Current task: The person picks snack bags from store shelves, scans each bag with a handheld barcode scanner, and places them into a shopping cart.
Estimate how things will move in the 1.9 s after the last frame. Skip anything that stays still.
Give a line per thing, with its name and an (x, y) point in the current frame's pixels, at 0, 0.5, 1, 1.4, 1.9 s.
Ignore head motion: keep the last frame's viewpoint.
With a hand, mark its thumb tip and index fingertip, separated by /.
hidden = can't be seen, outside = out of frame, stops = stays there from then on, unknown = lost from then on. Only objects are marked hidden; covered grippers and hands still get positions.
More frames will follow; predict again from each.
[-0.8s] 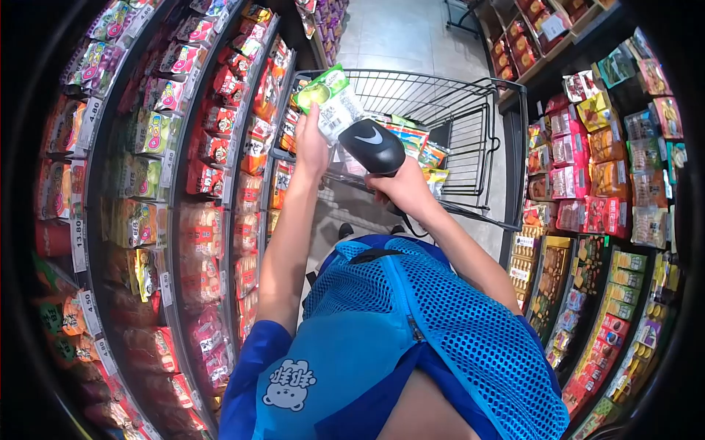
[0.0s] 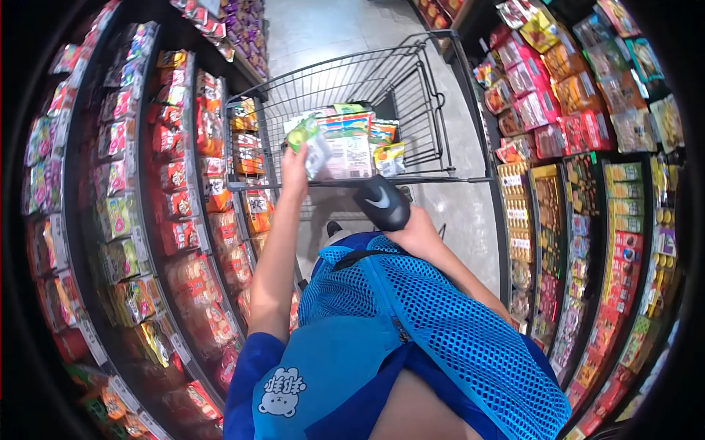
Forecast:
green and white snack bag: (308, 145) (393, 149) stops
black handheld barcode scanner: (382, 203) (448, 214) (416, 191) stops
left hand: (304, 143)/(306, 136) (363, 165)/(360, 158) outside unknown
right hand: (384, 230)/(385, 204) (444, 233)/(448, 222) (423, 214)/(418, 199) stops

